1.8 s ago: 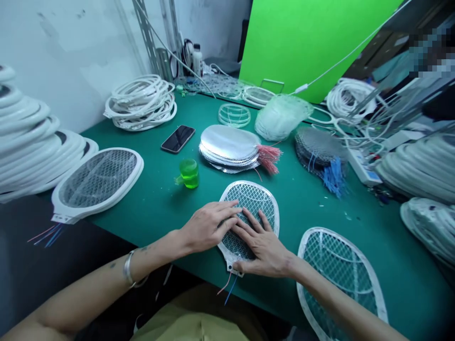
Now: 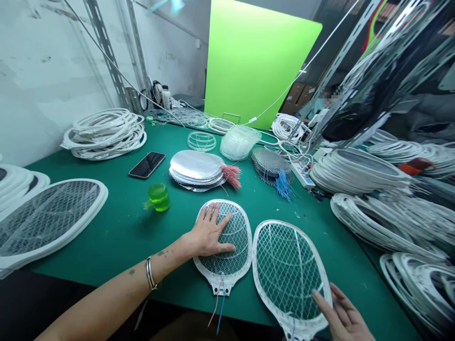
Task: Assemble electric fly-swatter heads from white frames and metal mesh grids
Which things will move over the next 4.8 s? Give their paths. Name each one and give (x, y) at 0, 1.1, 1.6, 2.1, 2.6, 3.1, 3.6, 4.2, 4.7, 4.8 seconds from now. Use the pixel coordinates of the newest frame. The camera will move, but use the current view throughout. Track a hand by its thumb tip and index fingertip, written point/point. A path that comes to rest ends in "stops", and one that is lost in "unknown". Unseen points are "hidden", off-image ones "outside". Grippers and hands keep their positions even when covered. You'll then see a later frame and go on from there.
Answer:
white frame half with mesh: hidden (270, 203) (291, 210) (239, 232) (224, 241) (223, 237) stops
left hand: (238, 248)/(232, 213) (236, 249)/(233, 213) (249, 224)/(244, 209) (218, 240)/(224, 232) (198, 212)/(198, 220) (200, 212)/(200, 218) (197, 216)/(198, 221) (198, 217)/(195, 224) stops

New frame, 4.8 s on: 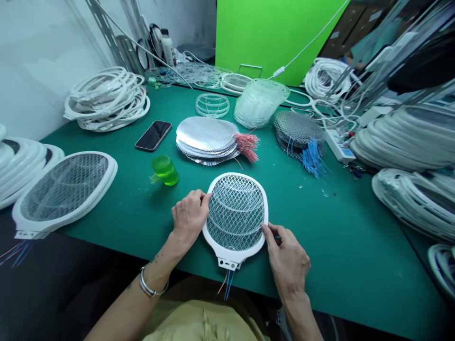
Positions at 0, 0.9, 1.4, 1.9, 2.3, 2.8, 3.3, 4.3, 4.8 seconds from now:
left hand: (209, 195)/(204, 202) (206, 206)/(204, 206) (204, 213)/(204, 205) (206, 213)/(204, 207) (206, 217)/(205, 209) (204, 222)/(205, 211) (207, 225)/(207, 209) (214, 238)/(209, 207) (215, 242)/(212, 205)
right hand: (266, 225)/(268, 228) (252, 235)/(264, 211) (246, 244)/(263, 211) (253, 240)/(265, 213) (247, 247)/(262, 215) (251, 248)/(260, 217) (251, 247)/(258, 218) (239, 258)/(257, 218) (238, 260)/(256, 219)

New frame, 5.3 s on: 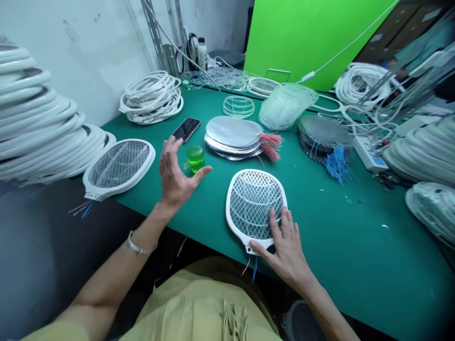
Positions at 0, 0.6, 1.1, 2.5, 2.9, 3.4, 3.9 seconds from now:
green glue bottle: (196, 159) (245, 232) (225, 210) (223, 191) (234, 167) (268, 160) (297, 181)
left hand: (216, 178)/(197, 152) (250, 247)/(253, 215) (239, 233)/(232, 198) (234, 203)/(228, 175) (243, 176)/(238, 151) (273, 171)/(277, 146) (296, 192)/(309, 166)

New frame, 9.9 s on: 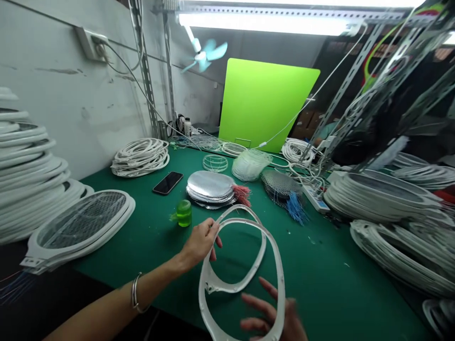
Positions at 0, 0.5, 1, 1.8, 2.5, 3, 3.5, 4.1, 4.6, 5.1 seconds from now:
green glue bottle: (183, 213) (183, 213) (163, 202) stops
white oval plastic frame: (235, 254) (191, 253) stops
white oval plastic frame: (242, 277) (264, 282) (280, 286) (256, 266) stops
oval metal mesh with blue wire: hidden hidden hidden hidden (281, 181) (283, 180) (283, 182) (282, 178) (278, 198) (283, 250)
left hand: (220, 221)/(218, 232) (189, 221)/(177, 208) (176, 208)/(164, 186) (195, 246)/(199, 224) unknown

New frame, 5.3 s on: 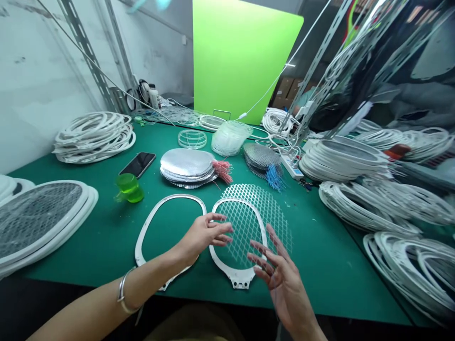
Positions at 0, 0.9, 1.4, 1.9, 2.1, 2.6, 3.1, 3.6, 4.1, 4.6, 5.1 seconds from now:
oval metal mesh with blue wire: (255, 225) (243, 235) (238, 233) stops
left hand: (231, 223)/(224, 215) (214, 203)/(216, 204) (215, 204)/(215, 205) (219, 220)/(227, 215) (219, 219)/(227, 214) (236, 312)/(250, 302) (240, 297)/(252, 296) (249, 311)/(259, 305) (245, 306)/(258, 305) (248, 308)/(256, 310) (229, 263)/(233, 235)
right hand: (271, 246)/(274, 229) (250, 261)/(224, 235) (242, 259)/(222, 236) (241, 269)/(223, 236) (240, 252)/(232, 230) (238, 267)/(228, 238) unknown

